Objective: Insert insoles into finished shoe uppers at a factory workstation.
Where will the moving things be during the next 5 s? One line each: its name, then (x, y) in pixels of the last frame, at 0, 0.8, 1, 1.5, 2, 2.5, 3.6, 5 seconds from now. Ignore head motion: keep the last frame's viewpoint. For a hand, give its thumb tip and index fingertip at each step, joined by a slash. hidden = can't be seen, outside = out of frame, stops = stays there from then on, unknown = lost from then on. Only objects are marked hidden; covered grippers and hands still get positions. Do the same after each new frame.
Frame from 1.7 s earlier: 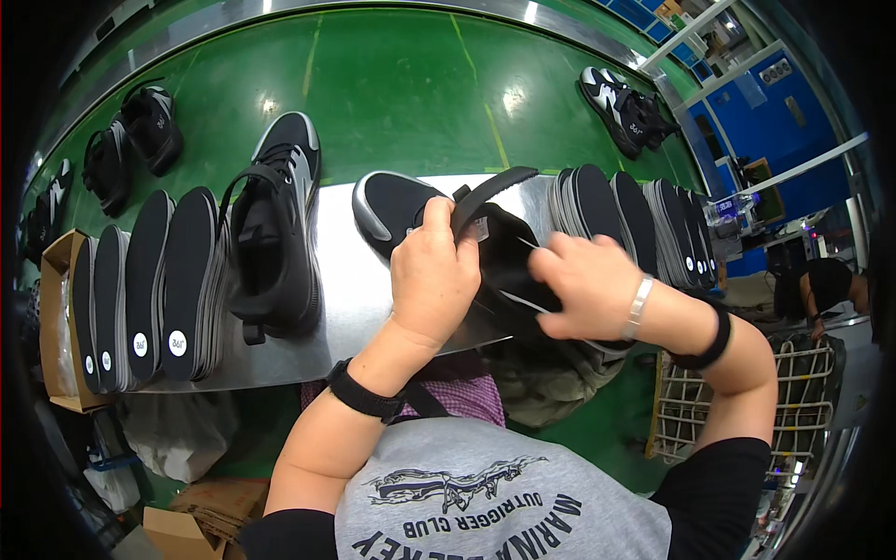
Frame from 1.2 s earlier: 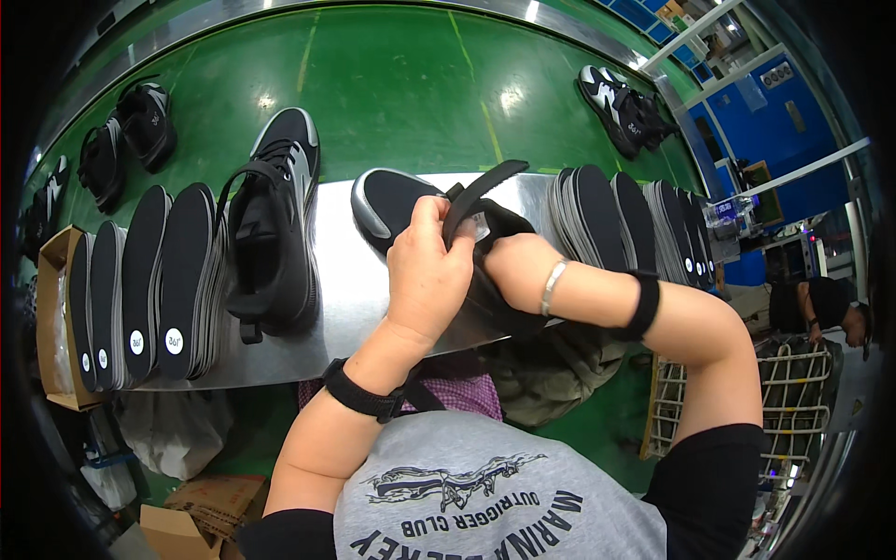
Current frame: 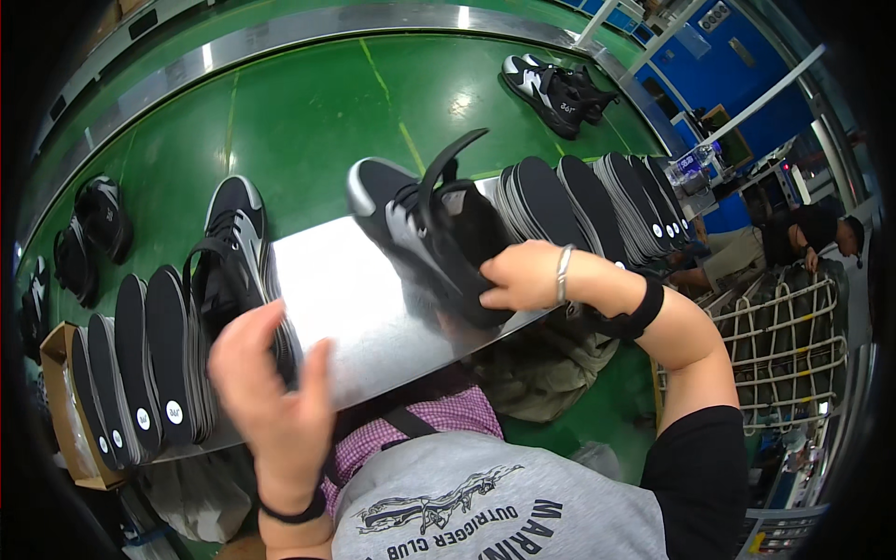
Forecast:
black and grey sneaker: (431, 241) (419, 210) stops
black and grey sneaker: (235, 266) (235, 266) (235, 266) (280, 296) (311, 308) (313, 311) (314, 309) (319, 306)
black and grey insole: hidden (588, 173) (459, 285) (370, 285) (373, 309) (381, 316) (366, 314) (353, 325)
left hand: (322, 348)/(276, 306) (295, 331)/(304, 311) (346, 373)/(343, 256) (298, 316)/(257, 289) (302, 248)/(300, 256) (285, 245)/(300, 253) (290, 248)/(297, 252) (76, 397)/(69, 380)
right hand: (490, 300)/(495, 285) (594, 186)/(598, 190) (514, 292)/(505, 285) (422, 298)/(430, 295) (416, 330)/(430, 316) (447, 348)/(448, 301) (416, 351)/(405, 324) outside

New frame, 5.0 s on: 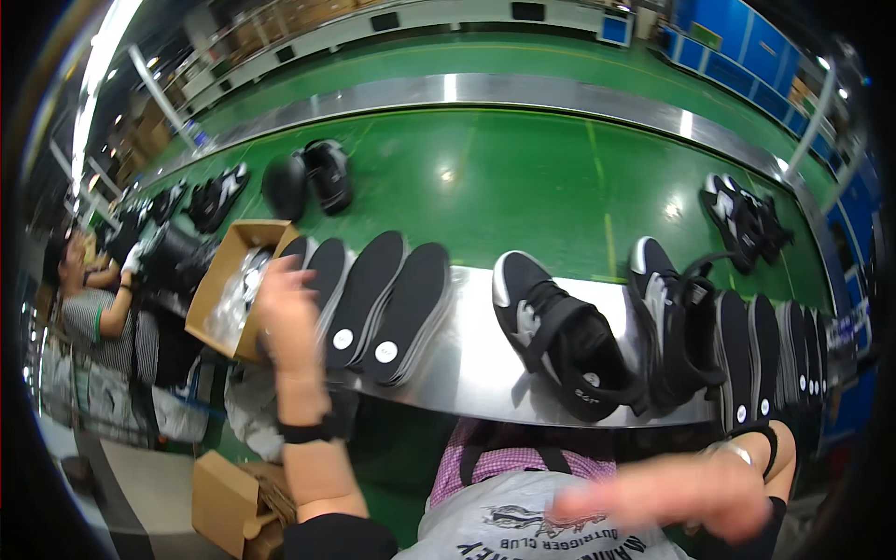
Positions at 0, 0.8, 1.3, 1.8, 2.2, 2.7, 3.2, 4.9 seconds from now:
black and grey sneaker: (672, 325) (672, 325) (672, 325) (650, 321) (639, 311) (623, 177) (579, 182) (579, 182)
black and grey sneaker: (563, 339) (563, 339) (582, 339) (587, 343) (594, 341) (572, 197) (536, 183) (536, 183)
black and grey sneaker: (731, 224) (731, 224) (731, 224) (731, 224) (731, 224) (731, 224) (731, 224) (565, 309)
black and grey insole: (581, 364) (581, 364) (607, 362) (608, 362) (607, 365) hidden hidden hidden
left hand: (292, 282)/(290, 265) (570, 386)/(554, 364) (601, 340)/(590, 307) (592, 292)/(593, 297) (606, 298)/(611, 300) (506, 344)/(497, 324) (508, 370)/(494, 344) (527, 307)/(528, 293)

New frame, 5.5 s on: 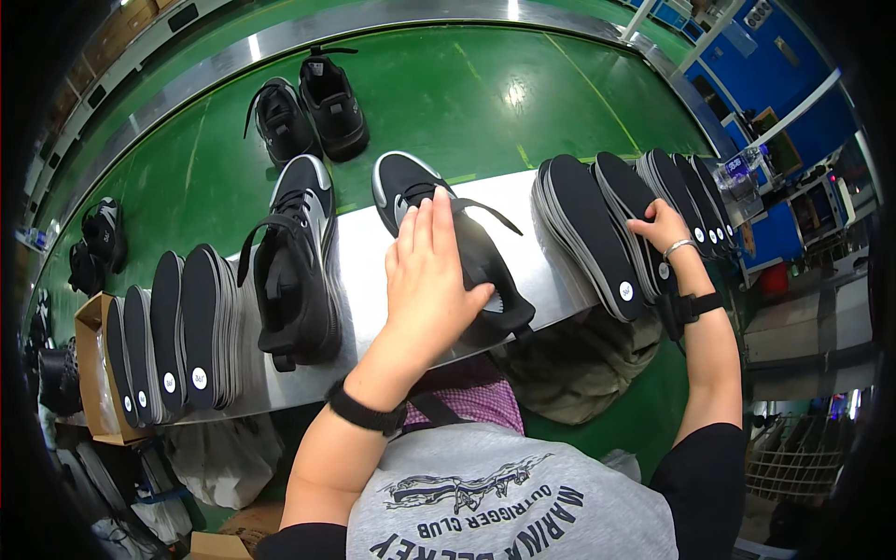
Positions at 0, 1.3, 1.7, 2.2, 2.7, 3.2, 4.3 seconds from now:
black and grey sneaker: (469, 252) (464, 275) (473, 269) (471, 271) (470, 272) (473, 278) (463, 280)
black and grey insole: (633, 217) (600, 310) (518, 299) (514, 297) (511, 295) (508, 293) (494, 309)
left hand: (478, 286)/(439, 195) (477, 249)/(469, 238) (451, 226)/(447, 226) (437, 223)/(441, 214) (432, 225)/(430, 215) (436, 233)/(434, 222) (439, 250)/(426, 217)
right hand: (633, 224)/(653, 217) (561, 325)/(574, 326) (513, 320)/(517, 292) (500, 305)/(502, 301) (511, 316)/(508, 311) (523, 356)/(520, 320) (484, 268)/(471, 258)

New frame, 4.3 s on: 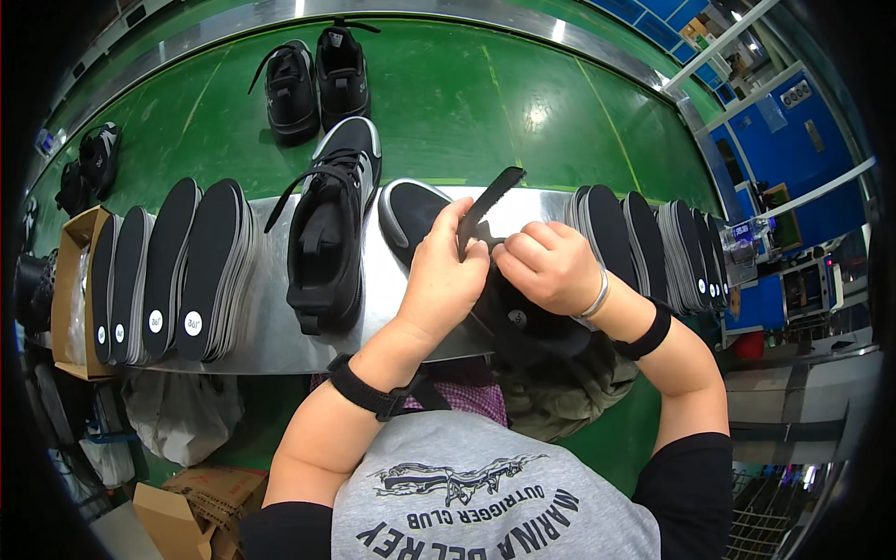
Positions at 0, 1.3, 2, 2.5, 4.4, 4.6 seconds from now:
black and grey sneaker: (483, 277) (462, 244) (518, 204) stops
black and grey sneaker: (332, 228) (332, 228) (332, 228) (404, 246) (412, 255) (399, 260)
black and grey insole: (512, 311) hidden (529, 257) hidden hidden hidden
black and grey insole: hidden hidden (657, 245) (651, 225) hidden hidden
left hand: (480, 242)/(471, 208) (59, 290)/(37, 291) (390, 269)/(371, 235) (430, 217)/(420, 200) (442, 194)/(439, 210) (405, 200)/(411, 212)
right hand: (519, 268)/(511, 256) (527, 338)/(542, 319) (607, 248)/(624, 240) (652, 225)/(652, 228) (429, 279)/(428, 270) (430, 286)/(429, 277)

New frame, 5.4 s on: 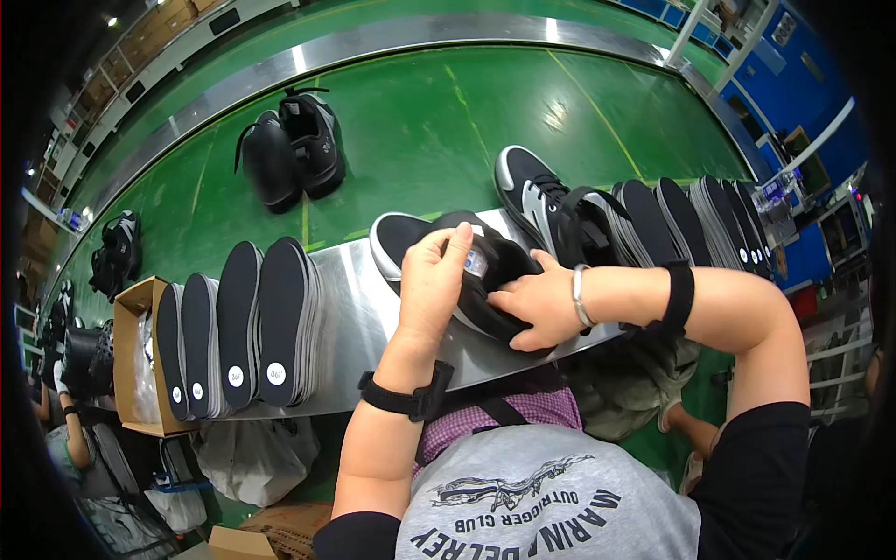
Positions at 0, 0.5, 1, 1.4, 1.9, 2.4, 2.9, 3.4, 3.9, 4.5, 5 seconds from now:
black and grey sneaker: (462, 277) (480, 275) (483, 277) (437, 294) (458, 281) (459, 269) (471, 256) (477, 258) (481, 263) (470, 272) (470, 272)
small clear plastic film: (475, 262) (487, 250) (531, 221) hidden hidden hidden hidden hidden hidden hidden hidden
left hand: (469, 224)/(478, 240) (475, 214)/(482, 233) (487, 207)/(487, 222) (470, 308)/(465, 299) (117, 369)/(105, 362) (505, 285)/(480, 248) (493, 233)/(483, 220) unknown
right hand: (524, 347)/(505, 302) (493, 272)/(501, 281) (543, 242)/(550, 257) (532, 306)/(539, 310) (543, 366)/(530, 328) (531, 356)/(513, 320) (512, 350)/(494, 287) (536, 356)/(552, 300) (604, 272)/(611, 240) unknown

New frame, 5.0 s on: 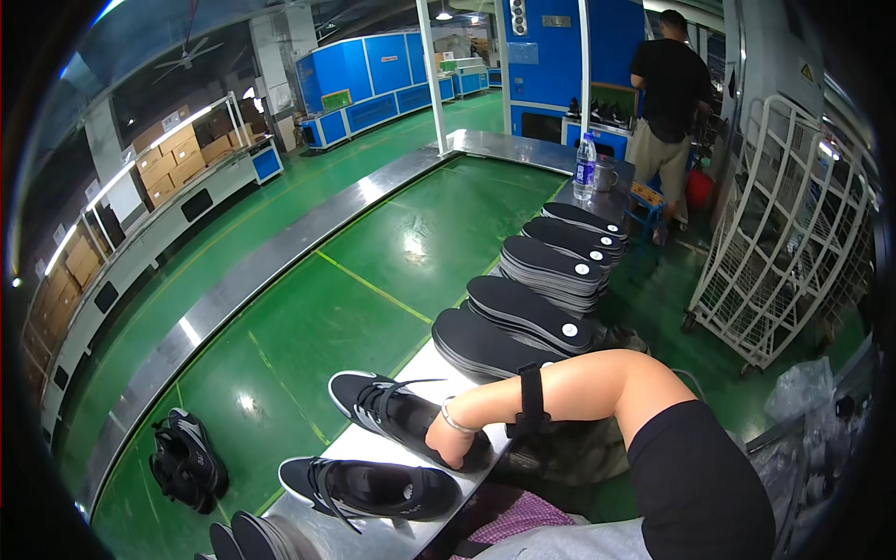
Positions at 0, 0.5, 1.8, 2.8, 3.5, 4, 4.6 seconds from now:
black and grey sneaker: hidden (402, 416) (394, 418) (395, 408) (359, 439) (364, 415) (360, 421)
black and grey sneaker: (371, 489) (371, 489) (371, 489) (367, 474) (364, 467) (372, 462) (367, 459)
left hand: (391, 557)/(378, 528) outside unknown

